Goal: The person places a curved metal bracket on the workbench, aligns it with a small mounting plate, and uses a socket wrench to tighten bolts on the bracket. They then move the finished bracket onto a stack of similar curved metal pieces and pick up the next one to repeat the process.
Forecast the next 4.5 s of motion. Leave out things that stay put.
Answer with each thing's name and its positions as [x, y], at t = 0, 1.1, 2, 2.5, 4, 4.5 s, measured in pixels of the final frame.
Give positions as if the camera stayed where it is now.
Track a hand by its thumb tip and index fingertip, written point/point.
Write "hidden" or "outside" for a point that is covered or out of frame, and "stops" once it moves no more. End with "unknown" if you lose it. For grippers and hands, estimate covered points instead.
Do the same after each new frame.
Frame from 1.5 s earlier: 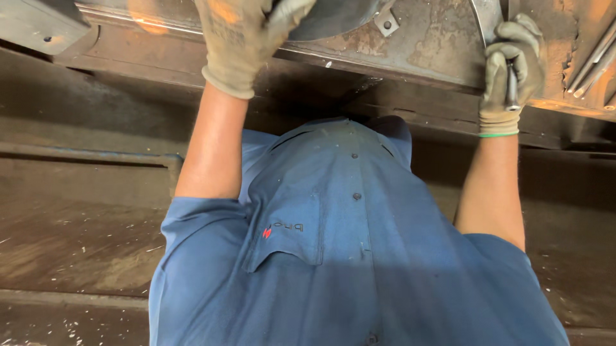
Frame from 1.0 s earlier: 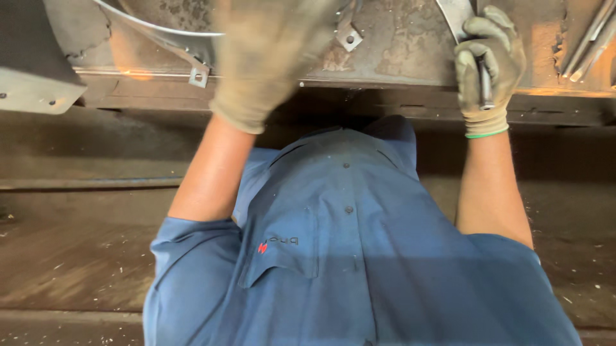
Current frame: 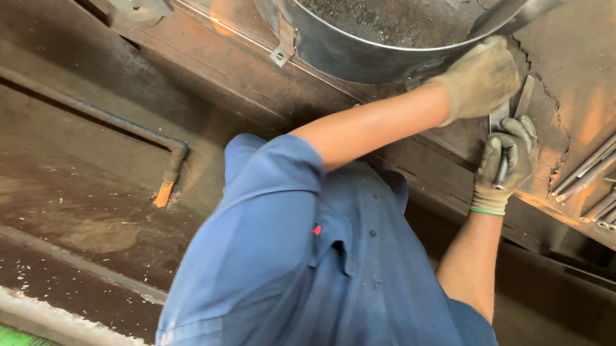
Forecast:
curved steel bracket with mounting tabs: [385, 58] [321, 67] [306, 120] [314, 130] [337, 136] [326, 102]
flat-bladed steel tool with socket end: [513, 133] [522, 130] [582, 121] [567, 126] stops
flat shiny steel bar: [499, 115] [499, 115] [544, 100] [553, 103] stops
left hand: [495, 92]/[495, 74] [347, 18]/[300, 53] [313, 71]/[277, 92] [337, 77]/[283, 98] [347, 58]/[339, 24] [374, 152]/[400, 162]
right hand: [491, 136]/[494, 137] [515, 129]/[519, 123] [552, 143]/[596, 106] [564, 143]/[552, 112] [414, 238]/[430, 219] [408, 238]/[423, 226]

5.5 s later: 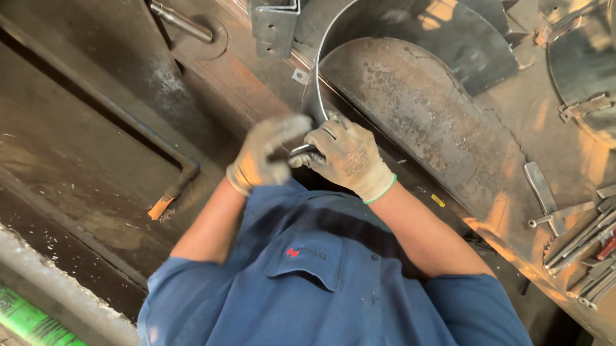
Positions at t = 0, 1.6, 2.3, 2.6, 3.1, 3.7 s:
curved steel bracket with mounting tabs: [342, 24] hidden outside outside outside outside
right hand: [300, 158]/[314, 141] [459, 181]/[464, 179] [457, 178]/[463, 178] [456, 179]/[461, 178] [456, 176]/[464, 172] [523, 190]/[536, 184]

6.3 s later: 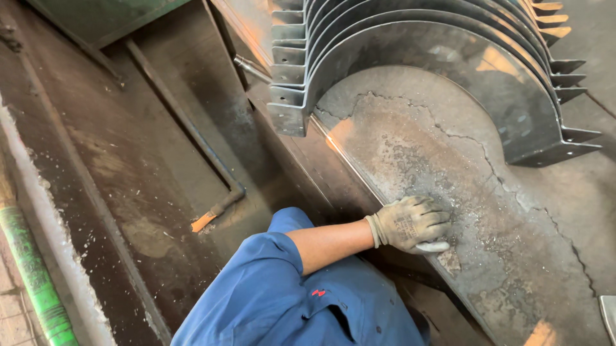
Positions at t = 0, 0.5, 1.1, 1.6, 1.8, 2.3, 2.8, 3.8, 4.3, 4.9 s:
curved steel bracket with mounting tabs: hidden hidden [568, 300] [518, 309] [533, 295] [541, 287] [556, 285] [559, 297] [559, 297] [555, 295]
left hand: [444, 248]/[447, 227] [442, 248]/[461, 220] [398, 230]/[425, 172] [390, 200]/[392, 183] [413, 192]/[420, 171] [418, 189]/[421, 178] [426, 200]/[438, 178] [423, 206]/[433, 185] stops
right hand: [584, 300]/[581, 314] [538, 309]/[535, 327] [559, 324]/outside [564, 303]/[563, 327] [591, 288]/[575, 303] [603, 282]/[579, 298] outside/[597, 281] [615, 293]/[593, 305] [607, 296]/[584, 306] [610, 298]/[582, 307]

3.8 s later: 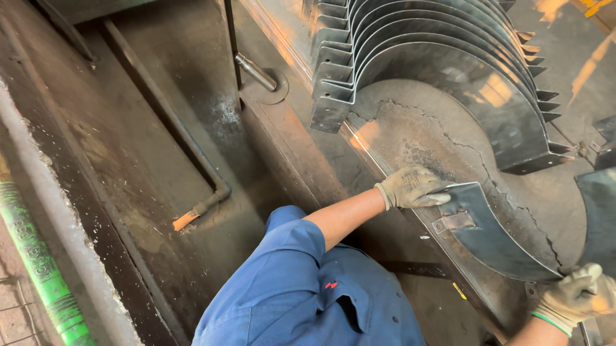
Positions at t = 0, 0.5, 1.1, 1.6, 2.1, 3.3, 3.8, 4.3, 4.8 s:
curved steel bracket with mounting tabs: [553, 277] [555, 276] [552, 275] [521, 268] [518, 271] [529, 260] [528, 259] [528, 258] [524, 249]
flat-bladed steel tool with socket end: hidden hidden outside outside outside hidden [479, 246] [462, 227] [500, 229]
left hand: [441, 202]/[449, 184] [441, 202]/[448, 184] [441, 203]/[449, 184] [428, 195]/[421, 183] [416, 191]/[421, 177] [423, 182]/[421, 181] unknown
right hand: [590, 274]/[571, 286] [587, 275]/[566, 285] [589, 277]/[565, 287] [575, 273]/[571, 273] [551, 278]/[547, 288] unknown

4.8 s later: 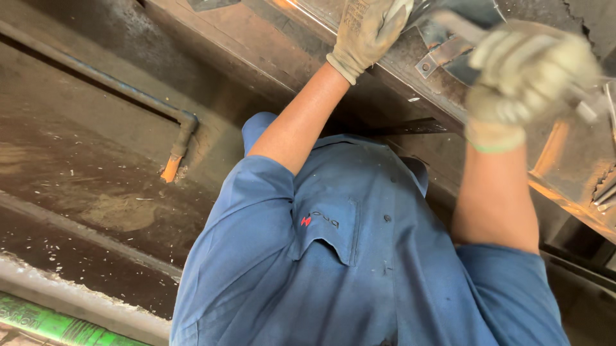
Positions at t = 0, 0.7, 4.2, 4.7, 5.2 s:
curved steel bracket with mounting tabs: [549, 62] [567, 84] hidden hidden [532, 72]
flat-bladed steel tool with socket end: [515, 65] [511, 53] [502, 88] hidden hidden
right hand: [546, 115]/[525, 103] [546, 31]/[520, 62] [512, 78]/[492, 99] outside/[563, 111] [588, 55]/[549, 70]

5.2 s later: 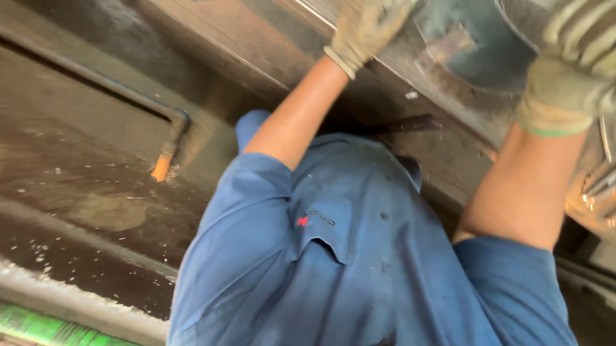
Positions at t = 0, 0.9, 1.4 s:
curved steel bracket with mounting tabs: [529, 62] [602, 69] [598, 68]
flat-bladed steel tool with socket end: hidden [579, 51] [564, 12]
left hand: [407, 7]/outside outside outside
right hand: [585, 44]/[546, 61] [549, 61]/[569, 45] [608, 1]/[558, 25]

